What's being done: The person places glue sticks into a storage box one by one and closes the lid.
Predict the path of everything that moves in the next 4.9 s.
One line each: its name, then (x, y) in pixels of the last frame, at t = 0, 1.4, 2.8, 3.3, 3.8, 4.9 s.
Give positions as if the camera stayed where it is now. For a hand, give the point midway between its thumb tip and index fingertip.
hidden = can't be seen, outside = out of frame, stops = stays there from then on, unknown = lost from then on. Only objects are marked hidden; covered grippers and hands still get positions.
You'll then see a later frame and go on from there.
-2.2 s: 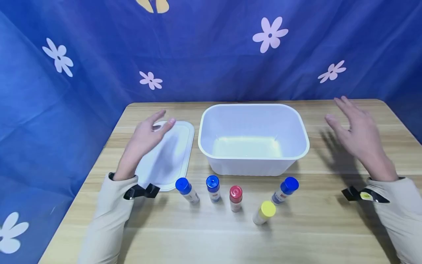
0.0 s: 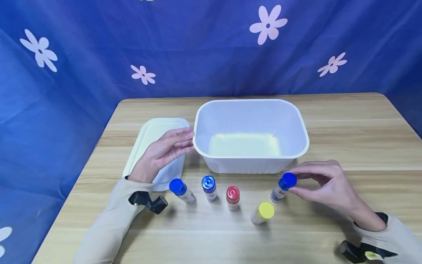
blue-capped glue stick: (283, 187) (312, 154) (297, 124) (290, 121) (283, 121) (272, 124)
right hand: (281, 183) (317, 140) (301, 105) (291, 105) (280, 106) (266, 114)

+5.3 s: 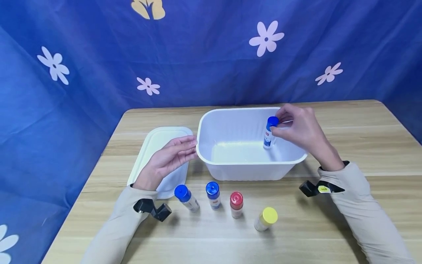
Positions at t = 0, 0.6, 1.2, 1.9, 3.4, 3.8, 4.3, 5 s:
yellow-capped glue stick: (266, 219) (266, 219) (266, 219) (266, 219) (266, 219) (265, 217) (263, 215) (285, 174)
right hand: (264, 123) (263, 127) (277, 120) (287, 174) (260, 215) (257, 215) (256, 214) (282, 164)

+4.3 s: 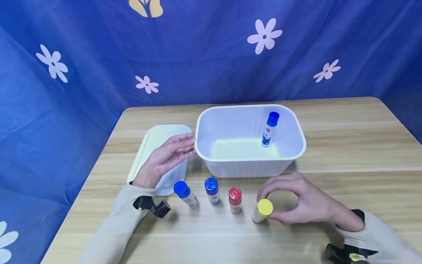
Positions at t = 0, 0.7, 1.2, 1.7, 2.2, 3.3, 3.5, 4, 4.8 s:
yellow-capped glue stick: (262, 211) (282, 170) (289, 136) (290, 125) (284, 139) (275, 145) stops
right hand: (254, 209) (279, 160) (291, 120) (295, 109) (285, 128) (269, 137) (268, 138) stops

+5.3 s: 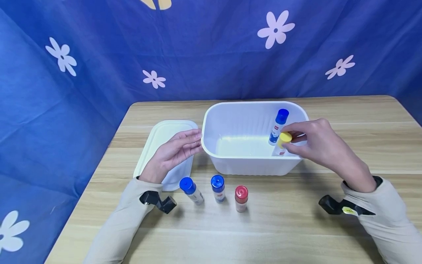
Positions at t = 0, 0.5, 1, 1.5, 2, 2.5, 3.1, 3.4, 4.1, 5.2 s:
right hand: (273, 139) (270, 142) (278, 139) (274, 149) (255, 172) (245, 181) (236, 192) (231, 199) stops

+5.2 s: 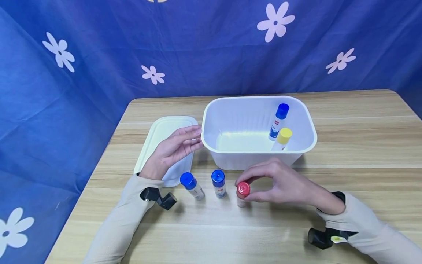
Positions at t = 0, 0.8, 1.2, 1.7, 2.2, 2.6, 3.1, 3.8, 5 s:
red-capped glue stick: (243, 194) (245, 191) (247, 190) (253, 183) (278, 163) (303, 149) (320, 137) (324, 132) (318, 126)
right hand: (230, 195) (232, 190) (234, 187) (242, 179) (275, 156) (307, 138) (326, 121) (331, 117) (322, 109)

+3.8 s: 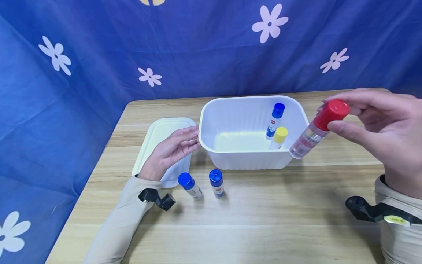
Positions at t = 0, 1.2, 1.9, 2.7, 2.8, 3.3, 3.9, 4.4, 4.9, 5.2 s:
red-capped glue stick: (318, 130) (313, 124) (310, 122) (303, 117) (303, 116) (300, 114) (283, 123) (268, 132) (261, 140) (259, 141)
right hand: (325, 115) (316, 107) (312, 106) (303, 105) (302, 105) (302, 101) (284, 111) (264, 126) (254, 136) (252, 137)

